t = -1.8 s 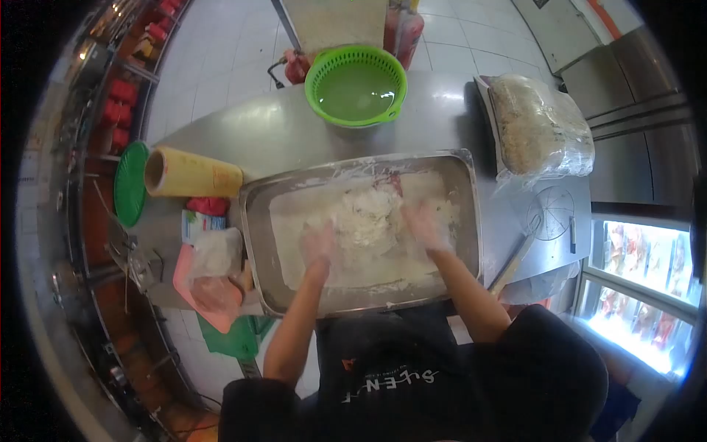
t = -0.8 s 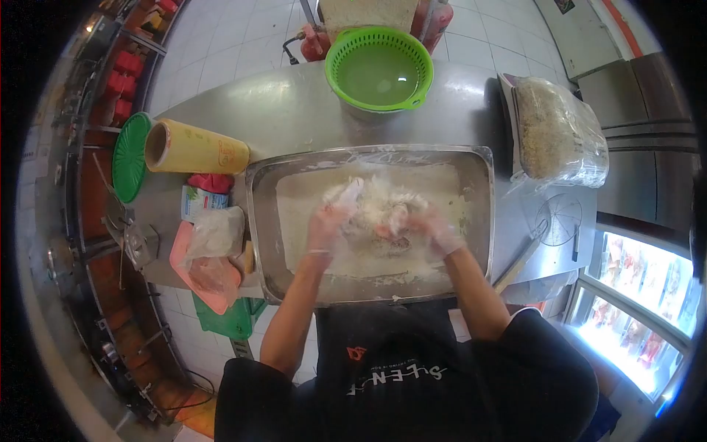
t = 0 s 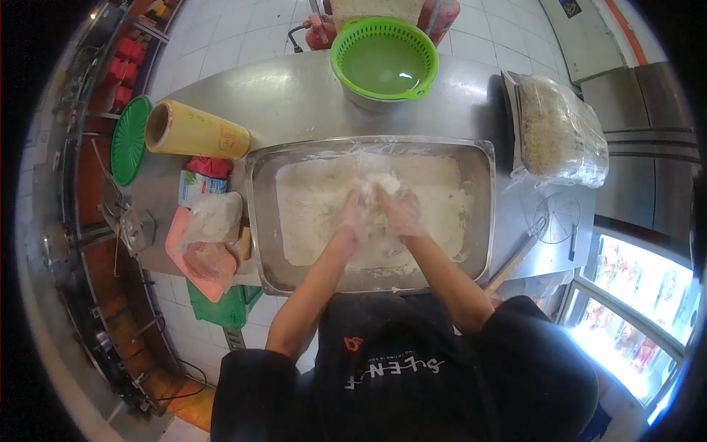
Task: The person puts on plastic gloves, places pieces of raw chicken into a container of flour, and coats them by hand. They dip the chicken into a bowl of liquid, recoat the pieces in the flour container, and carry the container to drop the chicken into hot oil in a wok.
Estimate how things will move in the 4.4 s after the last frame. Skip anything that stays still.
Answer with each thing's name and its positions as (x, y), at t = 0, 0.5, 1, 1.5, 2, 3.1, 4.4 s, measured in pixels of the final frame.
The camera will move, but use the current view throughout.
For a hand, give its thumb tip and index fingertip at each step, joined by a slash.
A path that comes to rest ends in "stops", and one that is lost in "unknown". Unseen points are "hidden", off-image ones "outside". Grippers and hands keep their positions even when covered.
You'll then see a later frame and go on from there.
bunch of raw chicken pieces: (376, 197) (374, 203) (382, 219) (390, 219) (368, 202) (382, 217) (383, 242)
left hand: (358, 191)/(371, 198) (352, 164)/(343, 165) (361, 207)/(362, 206) (339, 212)/(352, 210) (343, 193)/(309, 197) (348, 200)/(345, 189) (389, 226)/(391, 226)
right hand: (379, 196)/(391, 186) (396, 156)/(415, 158) (401, 195)/(414, 203) (415, 203)/(399, 206) (403, 187)/(432, 179) (414, 202)/(408, 193) (379, 224)/(372, 222)

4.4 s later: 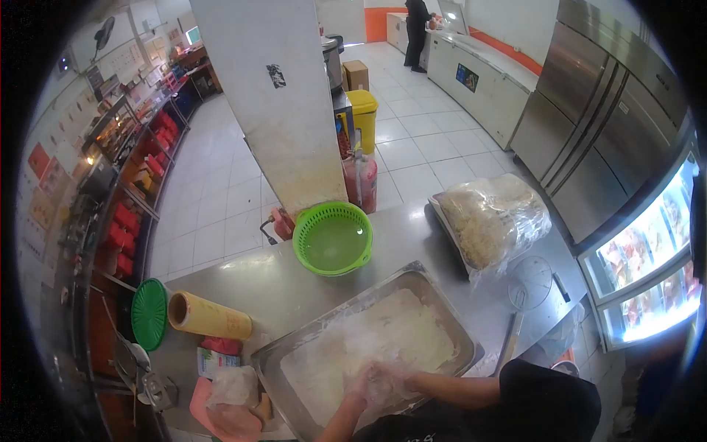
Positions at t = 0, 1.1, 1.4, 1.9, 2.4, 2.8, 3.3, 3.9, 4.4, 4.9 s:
bunch of raw chicken pieces: (378, 378) (372, 368) (367, 356) (374, 364) (371, 367) (367, 360) (370, 354) (367, 347) (365, 347) (367, 356)
left hand: (374, 364)/(378, 364) (361, 350)/(367, 349) (347, 345)/(341, 348) (349, 350)/(341, 349) (362, 371)/(352, 364) (361, 366)/(357, 372) (356, 361)/(346, 355) (374, 356)/(365, 353) (359, 371)/(350, 368) (371, 382)/(358, 380)
right hand: (372, 366)/(368, 367) (365, 346)/(366, 353) (369, 343)/(371, 338) (369, 338)/(380, 334) (375, 347)/(380, 345) (377, 389)/(383, 366) (394, 362)/(391, 356) (377, 362)/(367, 347) (368, 300)/(360, 293) (320, 250)/(316, 247)

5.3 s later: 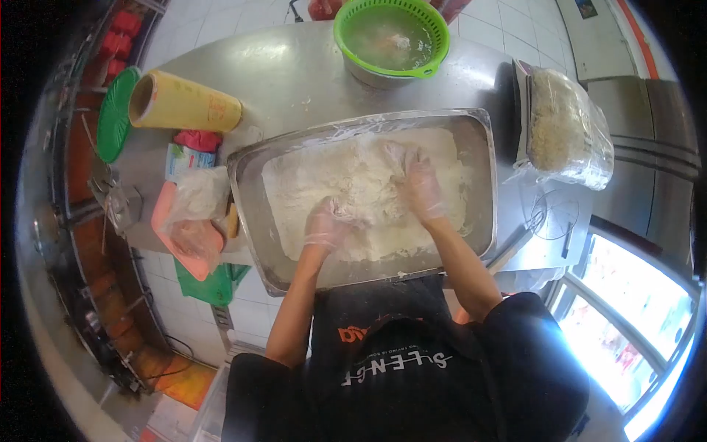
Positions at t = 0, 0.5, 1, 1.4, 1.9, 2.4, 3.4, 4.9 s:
bunch of raw chicken pieces: (376, 193) (362, 197) (386, 181) (399, 175) (425, 133) (378, 47) (378, 198) (409, 61)
left hand: (357, 217)/(338, 212) (359, 193)/(353, 190) (389, 189)/(382, 175) (402, 180)/(390, 175) (374, 210)/(355, 192) (370, 220)/(371, 211) (365, 205)/(348, 193) (366, 195)/(344, 180)
right hand: (398, 169)/(406, 161) (387, 196)/(392, 177) (403, 191)/(410, 165) (407, 180)/(407, 168) (423, 135)/(432, 135) (373, 37)/(382, 39) (399, 217)/(404, 186) (426, 70)/(424, 62)

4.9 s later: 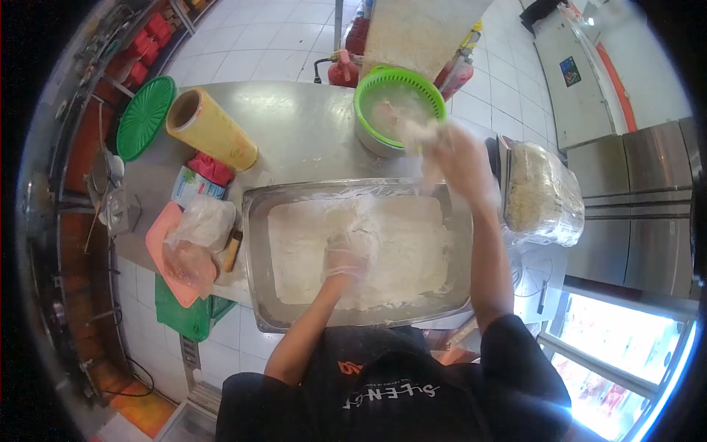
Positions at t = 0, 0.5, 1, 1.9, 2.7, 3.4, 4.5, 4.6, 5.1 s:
green plastic colander: (399, 107) (399, 107) (399, 107) (399, 109) (401, 107) (408, 103) (414, 92) (408, 95) (407, 97)
bunch of raw chicken pieces: (418, 135) (394, 111) (394, 111) (394, 111) (402, 110) (405, 111) (404, 98) stops
left hand: (364, 249)/(345, 234) (369, 259)/(357, 249) (379, 247)/(375, 238) (347, 243)/(338, 236) (363, 155)/(355, 175) (366, 183)/(345, 194) (327, 264)/(316, 258) (325, 267)/(315, 263) (329, 271)/(322, 267)
right hand: (432, 144)/(431, 137) (404, 103)/(405, 96) (396, 257)/(401, 243) (431, 136)/(444, 144) (434, 127)/(434, 141) (443, 118)/(440, 122) (435, 131)/(434, 130) (432, 131)/(430, 130) (437, 136)/(433, 138)

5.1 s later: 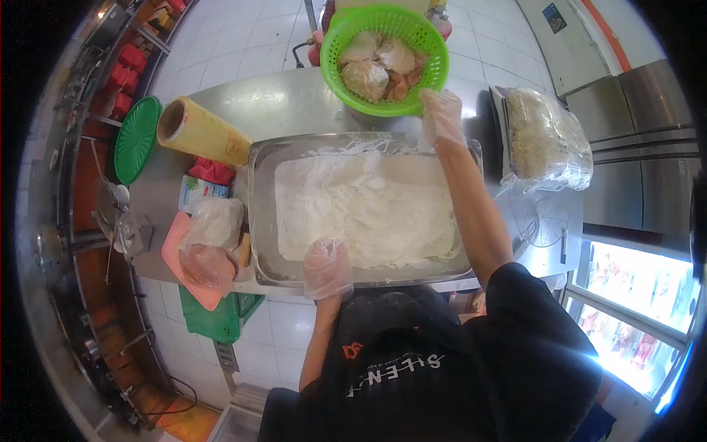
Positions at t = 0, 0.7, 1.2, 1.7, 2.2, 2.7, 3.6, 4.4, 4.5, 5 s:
green plastic colander: (384, 61) (386, 99) (382, 80) stops
bunch of raw chicken pieces: (380, 67) (366, 220) (366, 220) (366, 220) (369, 206) (370, 197) (371, 210) (371, 211) (368, 207) (361, 201)
left hand: (339, 245)/(332, 243) (286, 216)/(290, 217) (315, 175)/(290, 169) (346, 166)/(355, 169) (341, 219)/(365, 223) (356, 186)/(354, 186) (329, 194)/(328, 196) (344, 169)/(348, 170) (352, 167)/(362, 171) (351, 189)/(366, 194)
right hand: (423, 92)/(419, 95) (441, 118)/(441, 104) (429, 171)/(436, 167) (382, 162)/(381, 167) (394, 209)/(372, 214) (384, 184)/(390, 191) (415, 190)/(406, 190) (392, 169)/(389, 163) (379, 163)/(374, 159) (369, 194)/(376, 200)

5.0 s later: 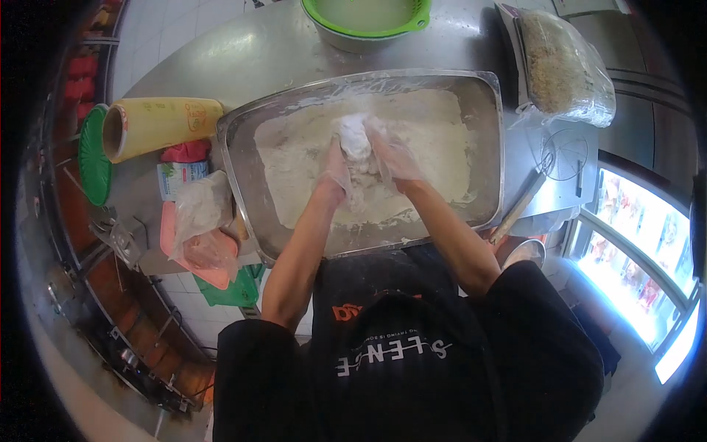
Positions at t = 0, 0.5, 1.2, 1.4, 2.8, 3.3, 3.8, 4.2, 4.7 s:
bunch of raw chicken pieces: (358, 149) (365, 153) (361, 151) (353, 168) (356, 143) (372, 145) (362, 161) (355, 140) (362, 150)
left hand: (344, 137)/(362, 137) (327, 108)/(327, 108) (338, 126)/(348, 123) (332, 157)/(345, 155) (353, 150)/(355, 148) (337, 109)/(315, 112) (333, 144)/(337, 144) (330, 124)/(323, 110) (327, 135)/(343, 130)
right hand: (366, 139)/(375, 139) (365, 114)/(375, 105) (363, 135)/(366, 130) (408, 143)/(411, 142) (367, 148)/(378, 137) (386, 100)/(384, 93) (400, 137)/(402, 134) (389, 139)/(384, 125) (390, 135)/(382, 123)

